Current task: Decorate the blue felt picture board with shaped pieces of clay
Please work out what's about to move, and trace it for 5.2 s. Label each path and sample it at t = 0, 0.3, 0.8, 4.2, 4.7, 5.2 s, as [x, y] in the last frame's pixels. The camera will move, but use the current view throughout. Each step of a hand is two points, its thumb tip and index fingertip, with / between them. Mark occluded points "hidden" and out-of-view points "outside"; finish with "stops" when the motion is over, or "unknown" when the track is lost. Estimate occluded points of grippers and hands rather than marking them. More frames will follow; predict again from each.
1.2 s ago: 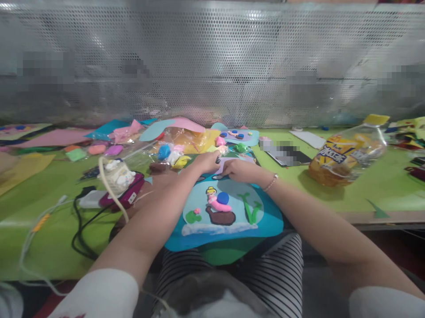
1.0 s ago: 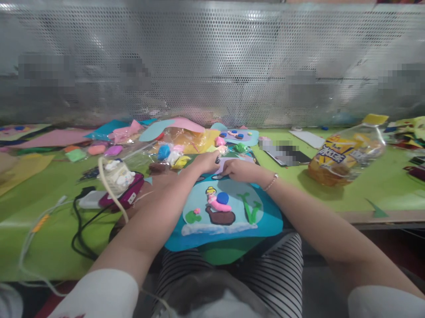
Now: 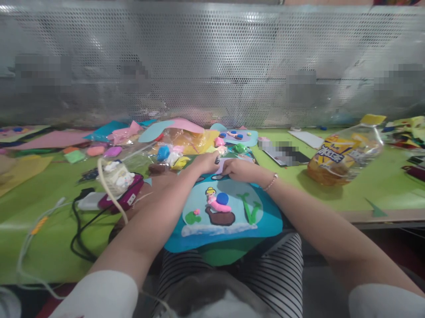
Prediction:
left hand: [217, 166]/[217, 161] [217, 166]/[217, 161] [220, 166]/[217, 158] [214, 184]/[214, 171] [213, 189]/[216, 179] [212, 194]/[216, 179]
right hand: [230, 174]/[219, 180] [230, 176]/[221, 182] [228, 174]/[216, 179] [229, 164]/[218, 165] [231, 177]/[218, 177] [225, 186]/[217, 175]

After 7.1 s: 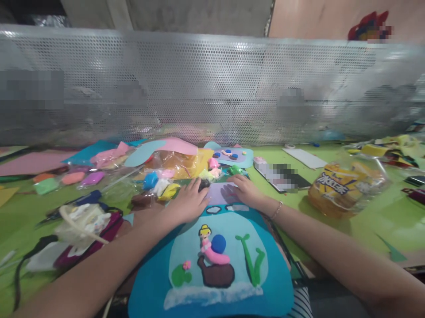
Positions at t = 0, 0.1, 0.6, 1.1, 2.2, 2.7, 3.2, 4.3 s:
black clay in clear plastic wrapper: [204, 185] [206, 185] [207, 193] [209, 190] [215, 201] stops
left hand: [208, 197]/[207, 191] [207, 196]/[204, 195] [201, 196]/[204, 190] [203, 196]/[206, 190] [216, 207]/[211, 205] [211, 204]/[208, 203] stops
right hand: [233, 186]/[226, 183] [232, 188]/[224, 185] [232, 195]/[220, 193] [229, 196]/[216, 192] [226, 200]/[224, 199] [227, 195]/[225, 195] [224, 200]/[223, 202] [226, 199]/[224, 201]

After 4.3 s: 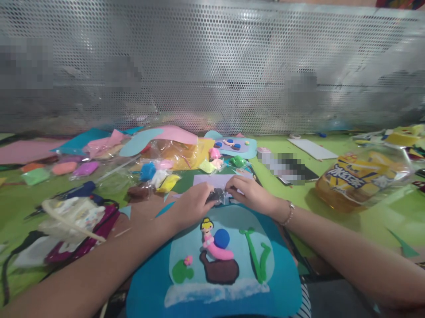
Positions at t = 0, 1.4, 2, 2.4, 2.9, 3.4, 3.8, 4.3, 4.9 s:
black clay in clear plastic wrapper: [217, 195] [216, 195] [214, 194] [211, 188] [204, 182] [211, 185] [216, 190] [218, 191] [204, 183]
small piece of black clay: hidden hidden [230, 186] [233, 182] [231, 201] [234, 177] [229, 185] [230, 185] [231, 179]
left hand: [214, 199]/[212, 197] [213, 200]/[212, 198] [214, 199]/[210, 198] [208, 193]/[206, 190] [196, 189]/[200, 182] [203, 191]/[209, 183] [207, 195]/[215, 189] [208, 198]/[217, 192] [200, 191]/[203, 180]
right hand: [229, 192]/[226, 193] [227, 194]/[223, 194] [231, 185]/[230, 186] [237, 184]/[233, 185] [241, 208]/[240, 215] [238, 185]/[230, 180] [232, 187]/[224, 185] [232, 185]/[229, 189] [233, 181]/[228, 179]

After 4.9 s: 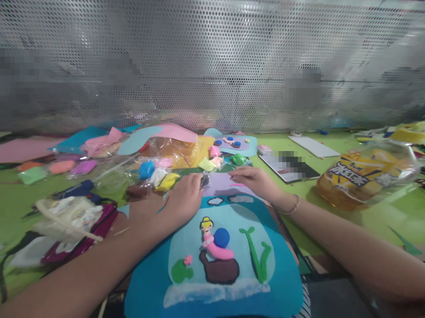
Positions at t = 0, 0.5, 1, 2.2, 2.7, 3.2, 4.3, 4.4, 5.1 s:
left hand: [200, 189]/[203, 179] [203, 190]/[205, 181] [204, 190]/[207, 181] [206, 191]/[208, 183] [209, 191]/[212, 181] [227, 229]/[236, 198] [222, 219]/[233, 196] [221, 217]/[231, 194] [221, 214]/[231, 191]
right hand: [233, 179]/[228, 177] [231, 183]/[233, 182] [230, 185]/[234, 181] [234, 178]/[237, 180] [234, 178]/[227, 180] [234, 175]/[222, 190] [244, 163]/[225, 183] [245, 162]/[225, 180] [241, 165]/[224, 182]

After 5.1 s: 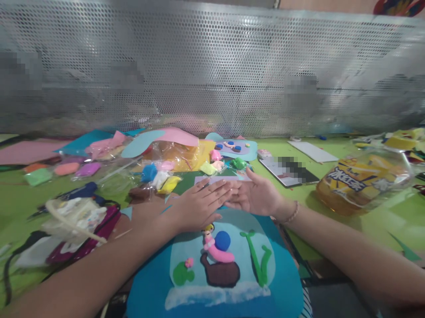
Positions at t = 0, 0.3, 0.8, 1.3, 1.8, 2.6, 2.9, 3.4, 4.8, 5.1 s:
left hand: [222, 217]/[232, 195] [220, 214]/[228, 192] [220, 213]/[228, 191] [219, 213]/[229, 190] [221, 213]/[231, 191] [222, 214]/[231, 190] [222, 213]/[230, 191] [224, 216]/[232, 191] [222, 213]/[228, 186] [217, 208]/[228, 183]
right hand: [242, 169]/[226, 186] [245, 165]/[225, 182] [243, 168]/[224, 184] [242, 169]/[224, 187] [240, 171]/[225, 190] [240, 171]/[225, 183] [242, 168]/[223, 180] [243, 168]/[224, 178] [237, 175]/[223, 184] [229, 200]/[217, 186]

